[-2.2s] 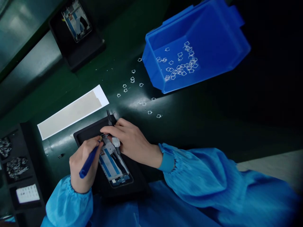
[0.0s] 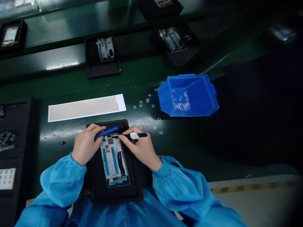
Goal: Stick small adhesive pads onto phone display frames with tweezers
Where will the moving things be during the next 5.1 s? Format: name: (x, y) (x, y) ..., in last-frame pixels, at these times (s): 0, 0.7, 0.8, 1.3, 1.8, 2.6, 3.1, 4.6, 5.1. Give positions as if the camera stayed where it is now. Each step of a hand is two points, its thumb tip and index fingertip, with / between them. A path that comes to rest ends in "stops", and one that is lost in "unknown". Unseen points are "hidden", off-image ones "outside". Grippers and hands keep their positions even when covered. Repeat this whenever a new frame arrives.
blue pen tool with cream tip: (103, 134) (104, 134) (104, 134) (106, 137) (110, 146) outside (69, 70) (55, 149) (70, 164)
black tweezers with white wrap: (133, 136) (131, 138) (131, 139) (129, 142) (144, 132) (140, 132) (135, 130) (120, 170) (87, 145)
black tray with phone display frame: (114, 162) (114, 162) (114, 162) (114, 162) (114, 162) (50, 94) (29, 76) stops
black tray with phone display frame and white strip: (103, 55) (103, 55) (103, 55) (103, 55) (103, 55) (103, 55) (83, 58) (104, 165) (104, 165)
left hand: (100, 134)/(105, 127) (99, 134)/(105, 128) (99, 134)/(105, 127) (99, 135)/(106, 129) (97, 142)/(109, 136) (25, 100)/(22, 93) (70, 67)/(66, 66) (61, 147)/(61, 143) (72, 152)/(75, 149)
right hand: (120, 135)/(124, 137) (119, 136)/(122, 140) (119, 136)/(122, 140) (119, 137)/(122, 142) (131, 127)/(133, 131) (132, 125)/(125, 125) (127, 124)/(119, 124) (122, 159)/(105, 154) (73, 151)/(71, 138)

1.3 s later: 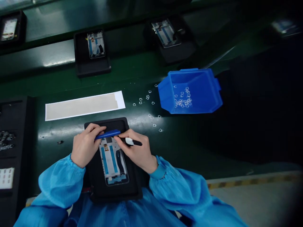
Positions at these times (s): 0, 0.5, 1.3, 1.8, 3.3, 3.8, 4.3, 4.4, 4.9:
blue pen tool with cream tip: (104, 136) (109, 145) outside (65, 67) (53, 149) (68, 164) (62, 156) (60, 154) (55, 148)
black tweezers with white wrap: (128, 141) (143, 130) (139, 130) (134, 129) (118, 169) (84, 145) (90, 142) (91, 141) (96, 138)
black tray with phone display frame: (113, 160) (113, 160) (47, 92) (26, 75) stops
black tray with phone display frame and white strip: (92, 52) (92, 52) (92, 52) (79, 44) (103, 164) stops
left hand: (98, 134)/(104, 128) (95, 141)/(108, 134) (19, 99)/(16, 92) (66, 64)/(62, 63) (59, 146)/(59, 142) (69, 152)/(73, 148) unknown
right hand: (117, 136)/(120, 141) (129, 126)/(132, 130) (131, 124)/(124, 123) (125, 123)/(118, 122) (120, 158)/(104, 153) (70, 151)/(68, 137) unknown

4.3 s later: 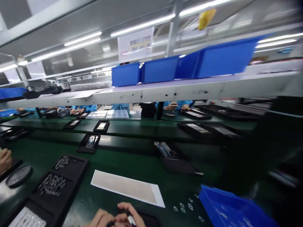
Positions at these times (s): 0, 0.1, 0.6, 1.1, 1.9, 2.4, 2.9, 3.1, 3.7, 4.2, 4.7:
blue pen tool with cream tip: outside (97, 224) (94, 212) (98, 224) (104, 210) (108, 208) (107, 213) (106, 213) (111, 212) (117, 219) outside
black tweezers with white wrap: (133, 223) (134, 222) (140, 221) outside outside outside outside outside outside outside outside

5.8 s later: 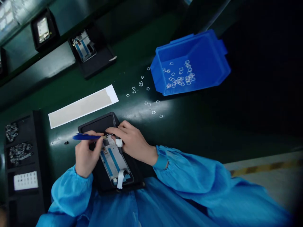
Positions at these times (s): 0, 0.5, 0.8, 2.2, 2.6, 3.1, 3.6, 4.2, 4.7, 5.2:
blue pen tool with cream tip: (88, 137) (104, 158) (108, 157) (108, 157) (107, 155) (104, 154) (56, 169) (52, 82) (55, 148) (57, 156)
black tweezers with white wrap: (117, 137) (128, 134) (124, 136) (123, 139) (122, 139) (138, 129) (146, 131) (130, 124) (151, 119) (130, 128)
black tray with phone display frame and white strip: (111, 154) (111, 154) (111, 154) (111, 154) (111, 154) (111, 154) (93, 148) (28, 88) stops
black tray with phone display frame and taped corner: (91, 50) (91, 50) (91, 50) (91, 50) (91, 50) (91, 50) (91, 50) (60, 67) (87, 135) (121, 157)
left hand: (101, 138)/(98, 136) (95, 153)/(102, 145) (100, 151)/(104, 144) (100, 151)/(104, 144) (99, 151)/(103, 140) (95, 154)/(99, 141) (65, 162)/(65, 151) (51, 83)/(48, 83) (64, 146)/(67, 138) (63, 154)/(63, 149)
right hand: (114, 134)/(105, 130) (115, 136)/(116, 137) (112, 137)/(117, 139) (112, 138)/(116, 143) (111, 139)/(115, 143) (126, 127)/(127, 128) (133, 125)/(123, 120) (120, 119)/(114, 114) (142, 111)/(134, 104) (118, 127)/(116, 117)

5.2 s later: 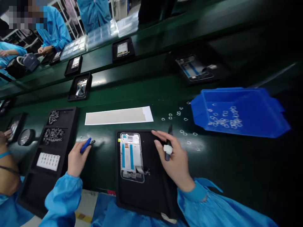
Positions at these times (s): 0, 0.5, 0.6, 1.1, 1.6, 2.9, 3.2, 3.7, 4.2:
blue pen tool with cream tip: (85, 147) (88, 144) (88, 146) (88, 143) (87, 140) (93, 145) (97, 146) (89, 133) (95, 136)
black tweezers with white wrap: (169, 146) (142, 151) (125, 149) (111, 139) (107, 139) (114, 138) (115, 137) stops
black tray with phone display frame and taped corner: (144, 173) (139, 171) stops
left hand: (91, 147)/(90, 143) (97, 144)/(96, 143) (101, 146)/(99, 146) (95, 144)/(95, 148) (99, 141)/(102, 142) (94, 143)/(95, 140) (96, 144)/(98, 144) (90, 134)/(91, 133) (92, 135)/(95, 134)
right hand: (155, 141)/(155, 132) (127, 146)/(123, 139) (114, 147)/(109, 139) (107, 142)/(101, 138) (102, 141)/(96, 136) (108, 141)/(103, 134) (109, 141)/(105, 133) stops

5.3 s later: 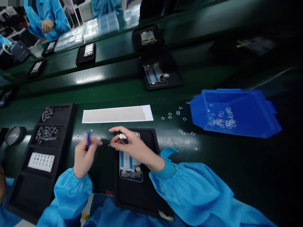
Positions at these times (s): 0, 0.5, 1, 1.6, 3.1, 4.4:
blue pen tool with cream tip: (88, 141) (92, 177) (90, 144) (92, 145) (102, 143) (121, 139)
black tweezers with white wrap: (123, 137) (129, 144) (139, 144) (138, 147) (143, 140) (146, 143)
left hand: (97, 139)/(98, 146) (109, 168)/(109, 161) (99, 142)/(98, 141) (102, 143)/(98, 142) (106, 143)/(103, 140) (131, 140)/(130, 137)
right hand: (112, 144)/(109, 132) (116, 148)/(113, 137) (123, 144)/(123, 134) (121, 148)/(124, 135) (128, 144)/(130, 133) (144, 142)/(137, 132)

